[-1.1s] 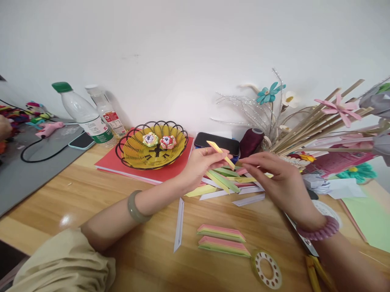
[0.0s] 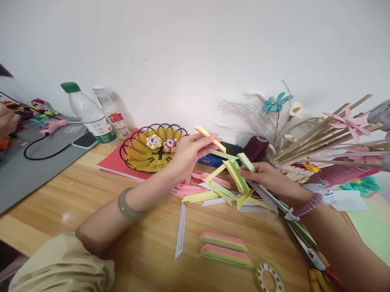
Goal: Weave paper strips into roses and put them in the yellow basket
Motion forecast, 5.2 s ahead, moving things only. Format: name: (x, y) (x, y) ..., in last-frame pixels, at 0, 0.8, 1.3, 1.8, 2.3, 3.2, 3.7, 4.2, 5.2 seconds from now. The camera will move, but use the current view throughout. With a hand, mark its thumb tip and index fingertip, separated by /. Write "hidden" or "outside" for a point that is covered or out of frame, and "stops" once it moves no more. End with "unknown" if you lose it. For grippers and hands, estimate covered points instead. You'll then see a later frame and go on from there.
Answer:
pink folded paper strip: (210, 140) (212, 144) (213, 144) (214, 145) (213, 145) (213, 146) (214, 148) (216, 154) (218, 157)
yellow folded paper strip: (210, 139) (213, 142) (214, 142) (216, 143) (215, 144) (214, 144) (216, 148) (217, 153) (218, 156)
pile of colored paper strips: (229, 180) (229, 190) (229, 190) (229, 190) (224, 188) (218, 187) stops
left hand: (216, 136)/(219, 137) (218, 139)/(221, 140) (220, 140)/(222, 140) (219, 141)/(222, 141) (220, 141)/(222, 140) (220, 142)/(222, 142) (220, 146)/(223, 146) (223, 152)/(224, 151) (224, 153)/(226, 153)
right hand: (236, 171)/(237, 183) (280, 193)/(266, 183) (280, 175)/(288, 182) (285, 170)/(280, 167) (249, 214)/(243, 181) (268, 165)/(261, 154) unknown

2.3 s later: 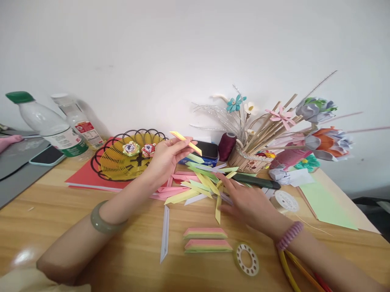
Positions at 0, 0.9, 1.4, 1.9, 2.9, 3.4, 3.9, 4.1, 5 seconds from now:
pink folded paper strip: (186, 144) (186, 145) (188, 147) (191, 152) (193, 155) (193, 154) (189, 148) stops
yellow folded paper strip: (186, 143) (186, 143) (189, 146) (191, 151) (193, 154) (193, 153) (190, 147) stops
pile of colored paper strips: (202, 183) (199, 183) (199, 183) (199, 183) (199, 183) (194, 183) (193, 177) (192, 181) (192, 181)
left hand: (191, 140)/(193, 139) (191, 141)/(194, 141) (193, 145)/(196, 144) (197, 150)/(199, 148) (197, 151)/(200, 151) (196, 150)/(200, 150) (193, 145)/(197, 143) stops
right hand: (226, 203)/(219, 174) (234, 156)/(229, 148) unknown

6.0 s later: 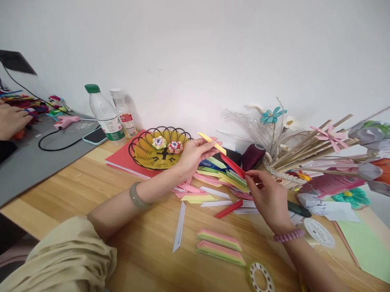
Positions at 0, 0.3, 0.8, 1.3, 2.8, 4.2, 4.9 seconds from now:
pink folded paper strip: (212, 144) (218, 151) (229, 163) (229, 165) (223, 160) (218, 150) (218, 151)
yellow folded paper strip: (212, 144) (218, 150) (228, 162) (229, 165) (223, 160) hidden hidden
red folded paper strip: (233, 166) (245, 157) (231, 160) (230, 163) (223, 159) (218, 149) (218, 150)
left hand: (215, 142)/(219, 140) (222, 149)/(225, 147) (237, 164)/(238, 164) (238, 166)/(239, 162) (228, 157)/(231, 158) (222, 146)/(225, 148) (223, 148)/(224, 151)
right hand: (247, 176)/(245, 174) (256, 175)/(251, 167) (246, 182)/(234, 170) (240, 183)/(231, 172) (233, 184)/(230, 184) (229, 189)/(223, 183) (232, 201)/(229, 205)

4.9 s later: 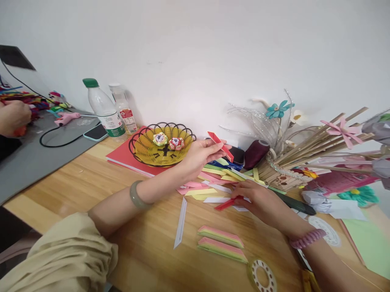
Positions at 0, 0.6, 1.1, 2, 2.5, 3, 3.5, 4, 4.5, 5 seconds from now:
pink folded paper strip: (221, 147) (222, 148) (224, 151) (222, 149) (221, 147) (218, 139) (220, 145) (221, 147) (219, 145) (234, 166)
red folded paper strip: (221, 146) (222, 146) (224, 151) (222, 149) (221, 146) (218, 138) (220, 145) (221, 147) (219, 145) (234, 166)
red folded paper strip: (228, 203) (244, 170) (251, 166) (229, 191) (223, 201) stops
green folded paper strip: hidden hidden hidden hidden hidden hidden hidden hidden (241, 177) (240, 166)
left hand: (226, 144)/(227, 147) (228, 147)/(233, 148) (229, 148)/(232, 149) (227, 145)/(230, 149) (225, 143)/(227, 146) (221, 134)/(224, 138) (224, 141)/(228, 143) (225, 144)/(227, 145) (224, 142)/(226, 146) (242, 167)/(241, 168)
right hand: (234, 198)/(232, 203) (253, 179)/(251, 183) (258, 172)/(255, 173) (236, 186)/(231, 186) (242, 180)/(240, 181) (250, 178)/(245, 179) (251, 184)/(249, 188) (242, 190)/(240, 197) (246, 179)/(244, 183) (251, 177)/(246, 174)

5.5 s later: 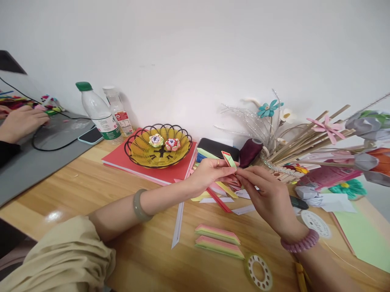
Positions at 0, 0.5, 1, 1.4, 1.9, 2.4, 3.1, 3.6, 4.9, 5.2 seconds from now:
pink folded paper strip: (230, 164) (225, 160) (227, 161) (235, 164) (234, 171) (222, 219) stops
red folded paper strip: (230, 164) (225, 160) (227, 160) (235, 164) (234, 171) (222, 218) stops
green folded paper strip: (230, 161) (224, 157) (225, 158) (224, 175) (223, 196) (222, 216) stops
left hand: (239, 168)/(240, 170) (234, 162)/(237, 163) (232, 159)/(236, 160) (229, 156)/(226, 154) (234, 168)/(230, 170) (212, 217)/(213, 217) (220, 176)/(220, 177) (227, 157)/(228, 159) (230, 165)/(230, 164) (224, 157)/(226, 155)
right hand: (241, 179)/(232, 172) (236, 179)/(230, 167) (244, 176)/(237, 166) (250, 172)/(241, 165) (252, 174)/(242, 171) (229, 222)/(224, 222) (237, 192)/(233, 193) (221, 184)/(222, 190) (230, 176)/(226, 173) (235, 171)/(231, 171)

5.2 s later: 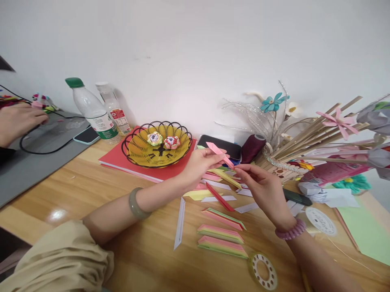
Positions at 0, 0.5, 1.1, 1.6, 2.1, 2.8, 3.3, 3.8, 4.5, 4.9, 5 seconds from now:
red folded paper strip: (219, 197) (219, 197) (219, 197) (219, 197) (219, 197) (218, 188) (241, 165) (232, 164) (221, 150) (213, 134) (213, 133)
pink folded paper strip: (220, 155) (215, 149) (224, 159) (224, 160) (223, 157) (217, 151) (225, 163) (229, 168) (221, 151) (212, 136) (212, 135)
yellow folded paper strip: (227, 178) (228, 176) (232, 160) (228, 158) (223, 156) (217, 149) (225, 162) (230, 168) (221, 151) hidden hidden
left hand: (227, 155)/(228, 152) (220, 146)/(222, 147) (233, 161)/(234, 162) (234, 165)/(235, 166) (234, 162)/(236, 161) (222, 148)/(227, 147) (231, 161)/(233, 163) (239, 168)/(237, 172) (229, 151)/(233, 152) (217, 130)/(222, 132) (216, 129)/(221, 132)
right hand: (238, 170)/(233, 169) (234, 178)/(235, 184) (241, 174)/(235, 171) (237, 176)/(230, 170) (236, 175)/(228, 166) (223, 188)/(222, 191) (246, 169)/(243, 170) (240, 172)/(238, 169) (246, 166)/(242, 166) (231, 169)/(229, 165) (225, 167)/(225, 162)

